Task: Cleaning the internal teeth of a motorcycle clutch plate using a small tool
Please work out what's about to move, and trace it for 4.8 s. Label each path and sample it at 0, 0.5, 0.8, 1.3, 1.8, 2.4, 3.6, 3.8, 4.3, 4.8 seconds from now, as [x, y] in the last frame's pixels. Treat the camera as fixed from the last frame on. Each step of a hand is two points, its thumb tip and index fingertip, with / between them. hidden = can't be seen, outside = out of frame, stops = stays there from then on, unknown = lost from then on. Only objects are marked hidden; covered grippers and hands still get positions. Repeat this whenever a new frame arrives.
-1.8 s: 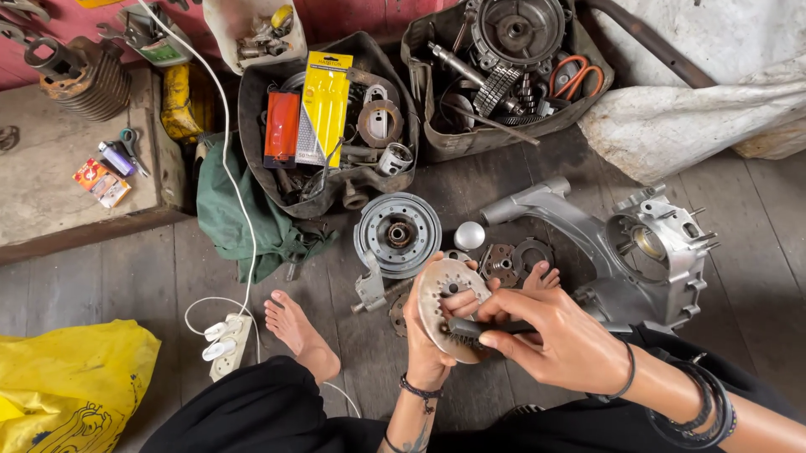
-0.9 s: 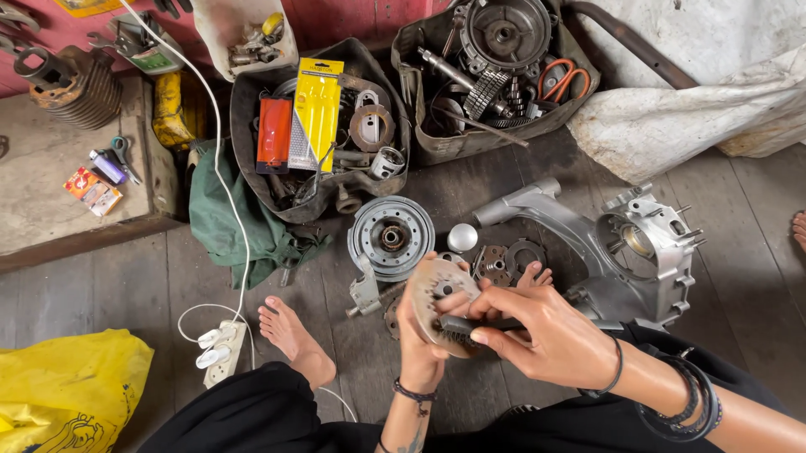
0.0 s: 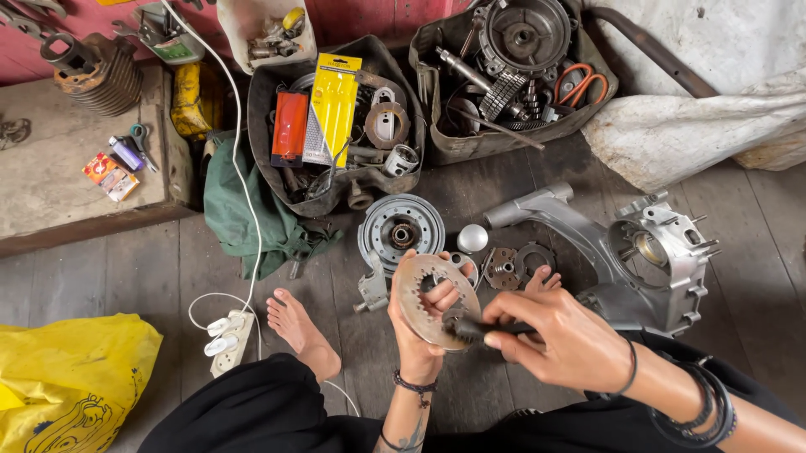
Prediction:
toothed metal clutch plate: [438, 301] [435, 299] [467, 302] [409, 322] [410, 323] [444, 308] [450, 312] [449, 315] [459, 322] [434, 306]
small dark wire brush: [506, 330] [505, 334] [507, 323] [526, 320] [510, 291] [507, 264] [485, 250] [480, 265] [464, 287] [492, 243]
left hand: [448, 313]/[415, 254] [419, 339]/[416, 249] [474, 361]/[465, 259] [374, 376]/[399, 268] [380, 373]/[395, 262] [448, 368]/[419, 254] [395, 364]/[427, 257] [391, 360]/[440, 258] [417, 373]/[442, 277] [409, 361]/[435, 270]
right hand: [490, 339]/[492, 328] [482, 348]/[485, 336] [483, 328]/[474, 311] [500, 328]/[501, 318] [520, 290]/[507, 292] [476, 313]/[483, 254] [467, 272]/[488, 262] [457, 282]/[480, 268] [441, 299]/[436, 271] [480, 249]/[484, 231]

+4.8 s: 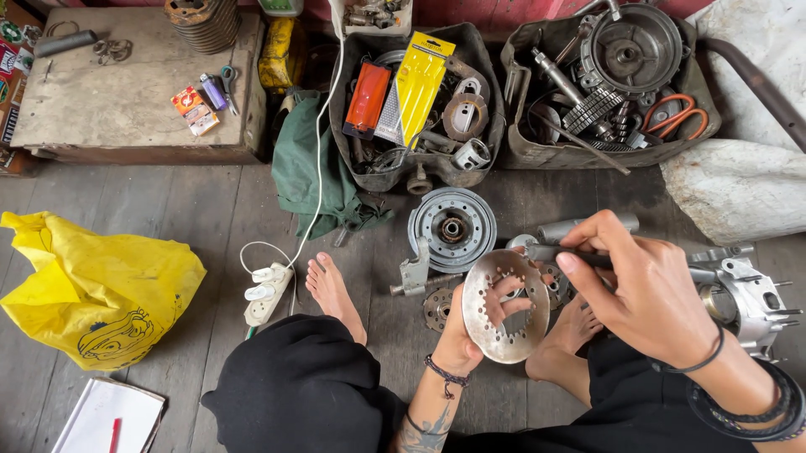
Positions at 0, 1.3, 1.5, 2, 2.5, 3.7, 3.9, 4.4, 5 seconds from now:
toothed metal clutch plate: [505, 306] [540, 363] [539, 354] [513, 284] [507, 253] [496, 264] [503, 291] [497, 296] [483, 297]
small dark wire brush: [582, 257] [625, 289] [580, 290] [525, 280] [513, 261] [499, 269] [525, 251] [515, 260] [499, 264]
left hand: [474, 353]/[509, 271] [533, 449]/[534, 263] [534, 438]/[541, 253] [524, 341]/[514, 218] [522, 292]/[505, 208] [494, 287]/[506, 234] [510, 310]/[510, 249] [506, 324]/[507, 258] [486, 315]/[493, 256]
right hand: [568, 260]/[575, 243] [593, 292]/[597, 275] [582, 304]/[585, 296] [525, 286]/[535, 292] [516, 270]/[534, 285] [496, 279]/[521, 297] [521, 256]/[535, 277] [514, 270]/[532, 289] [495, 273]/[515, 292]

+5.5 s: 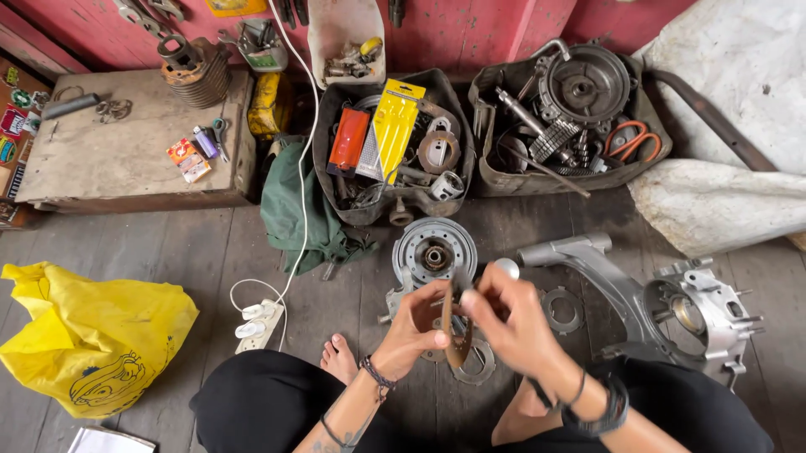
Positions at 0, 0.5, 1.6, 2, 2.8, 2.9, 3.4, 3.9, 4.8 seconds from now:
toothed metal clutch plate: [455, 323] [456, 319] [454, 312] [461, 316] [458, 322] [458, 321] [453, 315] [460, 322] [453, 298]
small dark wire brush: [466, 287] [464, 295] [504, 273] [502, 276] [492, 286] [491, 287] [492, 286] [497, 284] [474, 287]
left hand: [448, 339]/[466, 293] [445, 336]/[466, 283] [427, 346]/[455, 265] [455, 356]/[465, 274] [459, 359]/[461, 276] [463, 368]/[463, 280] [461, 358]/[458, 282] [463, 348]/[469, 280] [455, 336]/[443, 256]
right hand: [464, 294]/[482, 311] [462, 306]/[484, 321] [494, 268]/[487, 275] [485, 279]/[495, 279] [475, 289]/[485, 288] [473, 290]/[484, 282] [470, 286]/[477, 285] [480, 282]/[492, 288] [475, 287]/[471, 261]

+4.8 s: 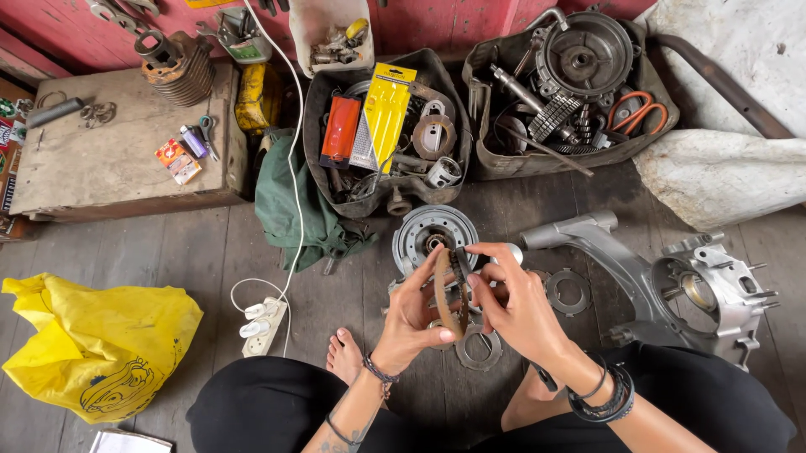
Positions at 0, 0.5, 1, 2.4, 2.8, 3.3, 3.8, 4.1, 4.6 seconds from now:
toothed metal clutch plate: [450, 293] [460, 298] [457, 295] [456, 295] [455, 295] [451, 298] [436, 281] stops
small dark wire brush: [471, 279] [477, 272] [476, 271] [466, 275] [467, 274] [463, 277] [445, 304] [448, 307] [455, 317]
left hand: [453, 333]/[439, 249] [476, 342]/[451, 254] [471, 333]/[449, 254] [464, 322]/[452, 258] [461, 325]/[451, 259] [458, 325]/[452, 261] [422, 307]/[450, 269] [426, 304]/[456, 268] [425, 307]/[453, 247]
right hand: [472, 280]/[467, 253] [474, 273]/[472, 252] [476, 279]/[468, 256] [470, 281]/[461, 267] [466, 279]/[460, 275] [465, 288]/[454, 266] [451, 311]/[445, 292] [456, 319]/[445, 293] [459, 327]/[445, 304]

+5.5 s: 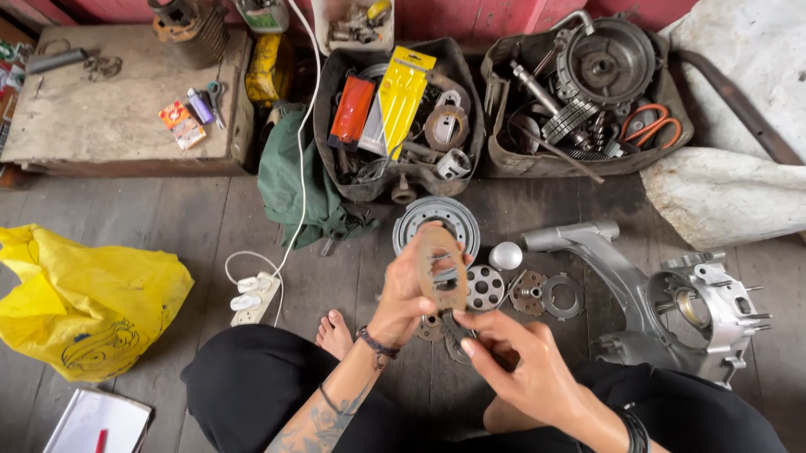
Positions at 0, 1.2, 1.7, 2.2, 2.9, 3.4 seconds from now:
toothed metal clutch plate: [442, 269] [465, 314] [470, 316] [459, 297] [437, 273] [438, 271]
small dark wire brush: [463, 333] [463, 325] [509, 284] [507, 274] [481, 289] [502, 295]
left hand: [436, 306]/[445, 228] [430, 327]/[486, 288] [441, 326]/[483, 290] [435, 323]/[467, 245] [429, 306]/[432, 225] [426, 299]/[439, 221]
right hand: [467, 345]/[456, 322] [472, 333]/[461, 313] [502, 286]/[493, 267] [510, 284]/[513, 271] [484, 303]/[476, 278] [487, 303]/[487, 292]

